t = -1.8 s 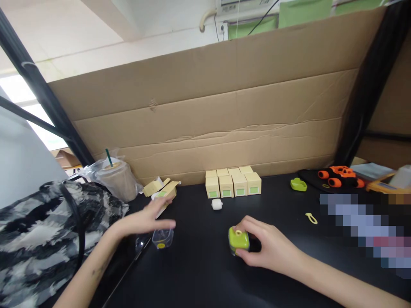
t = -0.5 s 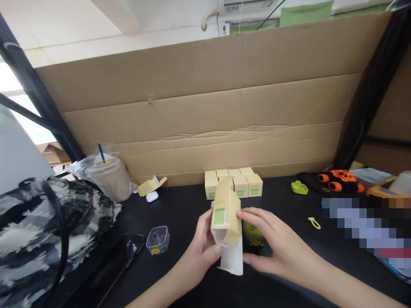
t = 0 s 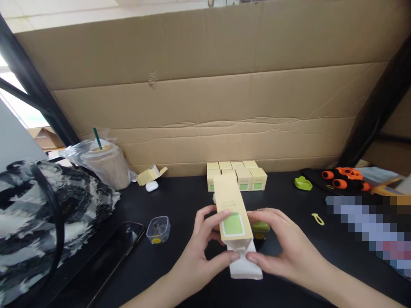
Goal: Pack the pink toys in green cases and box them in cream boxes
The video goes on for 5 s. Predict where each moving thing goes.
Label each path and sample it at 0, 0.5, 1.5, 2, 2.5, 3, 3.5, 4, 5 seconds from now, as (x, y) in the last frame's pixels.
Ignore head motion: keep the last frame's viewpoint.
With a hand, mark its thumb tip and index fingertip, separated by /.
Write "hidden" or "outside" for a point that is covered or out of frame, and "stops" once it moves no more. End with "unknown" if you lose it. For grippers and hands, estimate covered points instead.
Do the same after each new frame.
assembled green case with yellow loop: (260, 228) (260, 228) (260, 228) (260, 228) (260, 228) (260, 228) (257, 221) (228, 214) (238, 241)
cream box with green label: (234, 220) (235, 224) (231, 217) (237, 224) (238, 227) (229, 234) (249, 250) (246, 249) (248, 252)
left hand: (234, 254)/(225, 211) (237, 259)/(235, 220) (230, 236)/(228, 218) (240, 263)/(235, 225) (238, 259)/(239, 233) (226, 235)/(213, 202) (240, 268)/(227, 234) (239, 266)/(225, 232) (240, 268)/(230, 232)
right hand: (248, 248)/(247, 216) (248, 249)/(238, 229) (255, 258)/(243, 256) (254, 253)/(247, 253) (251, 255)/(248, 248) (258, 255)/(248, 253) (258, 222)/(257, 221) (234, 200)/(233, 203) (249, 245)/(248, 245)

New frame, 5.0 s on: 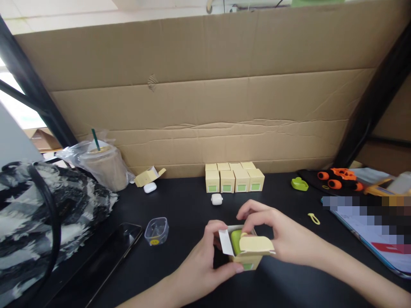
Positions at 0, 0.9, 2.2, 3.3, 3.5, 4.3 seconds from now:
cream box with green label: (247, 252) (246, 248) (244, 249) hidden hidden (200, 172)
left hand: (239, 268)/(229, 232) (236, 266)/(239, 238) (234, 264)/(237, 236) unknown
right hand: (248, 244)/(247, 245) (285, 283)/(239, 222) (242, 224)/(243, 230) (244, 226)/(235, 225) (241, 227)/(233, 226) (292, 182)/(293, 181)

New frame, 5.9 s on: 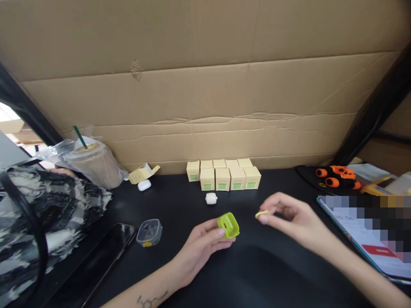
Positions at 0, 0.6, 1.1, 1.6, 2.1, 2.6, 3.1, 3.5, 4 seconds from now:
green case lid: (229, 226) (236, 239) (235, 239) (235, 238) (236, 239) (239, 245) (243, 261) (243, 266) (242, 259)
yellow loop strap: (263, 214) (247, 240) (245, 242) (245, 244) (244, 248) (243, 252) (241, 258) (239, 261) (238, 256)
left hand: (227, 230)/(232, 221) (243, 253)/(236, 232) (241, 254)/(236, 235) (242, 253)/(235, 233) (243, 254)/(236, 235) (237, 242)/(234, 247) (244, 263)/(229, 256) (242, 270)/(229, 257) (243, 259)/(231, 249)
right hand: (262, 214)/(263, 211) (238, 238)/(241, 245) (238, 239)/(242, 250) (238, 241)/(240, 248) (238, 239)/(237, 250) (244, 241)/(239, 237) (241, 279)/(231, 247) (243, 279)/(233, 247) (242, 270)/(234, 243)

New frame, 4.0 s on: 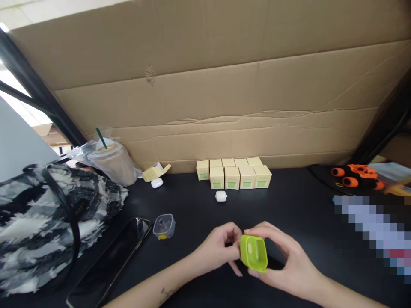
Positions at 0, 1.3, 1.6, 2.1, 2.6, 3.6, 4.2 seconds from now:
green case lid: (254, 253) (244, 241) (239, 242) (233, 233) (240, 247) (243, 249) (245, 250)
yellow loop strap: (250, 249) (242, 241) hidden hidden hidden hidden hidden
small whitish toy: (221, 197) (223, 196) (240, 229) (239, 231) (241, 242) (244, 244) (246, 245)
left hand: (255, 254)/(242, 244) (239, 234)/(246, 236) (233, 230)/(245, 236) (232, 228)/(241, 230) (232, 238)/(241, 238) (242, 244)/(249, 245) (241, 242)/(250, 247)
right hand: (254, 264)/(246, 238) (219, 202)/(218, 192) (240, 234)/(235, 216) (238, 239)/(231, 224) (243, 248)/(228, 236) (246, 254)/(234, 241) (245, 254)/(236, 241)

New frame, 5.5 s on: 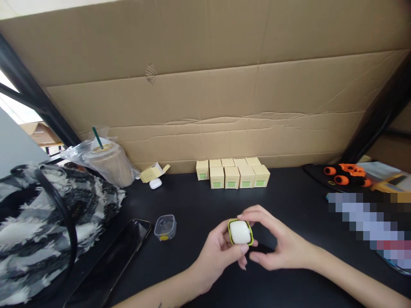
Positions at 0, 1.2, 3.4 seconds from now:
green case lid: (240, 234) (250, 219) (252, 214)
small whitish toy: (240, 232) (247, 212) hidden
clear case base with yellow latch: (166, 228) (180, 227) (252, 224)
left hand: (253, 248)/(248, 226) (170, 234)/(183, 221) unknown
right hand: (253, 250)/(241, 224) (250, 229)/(252, 210) (255, 223)/(246, 209)

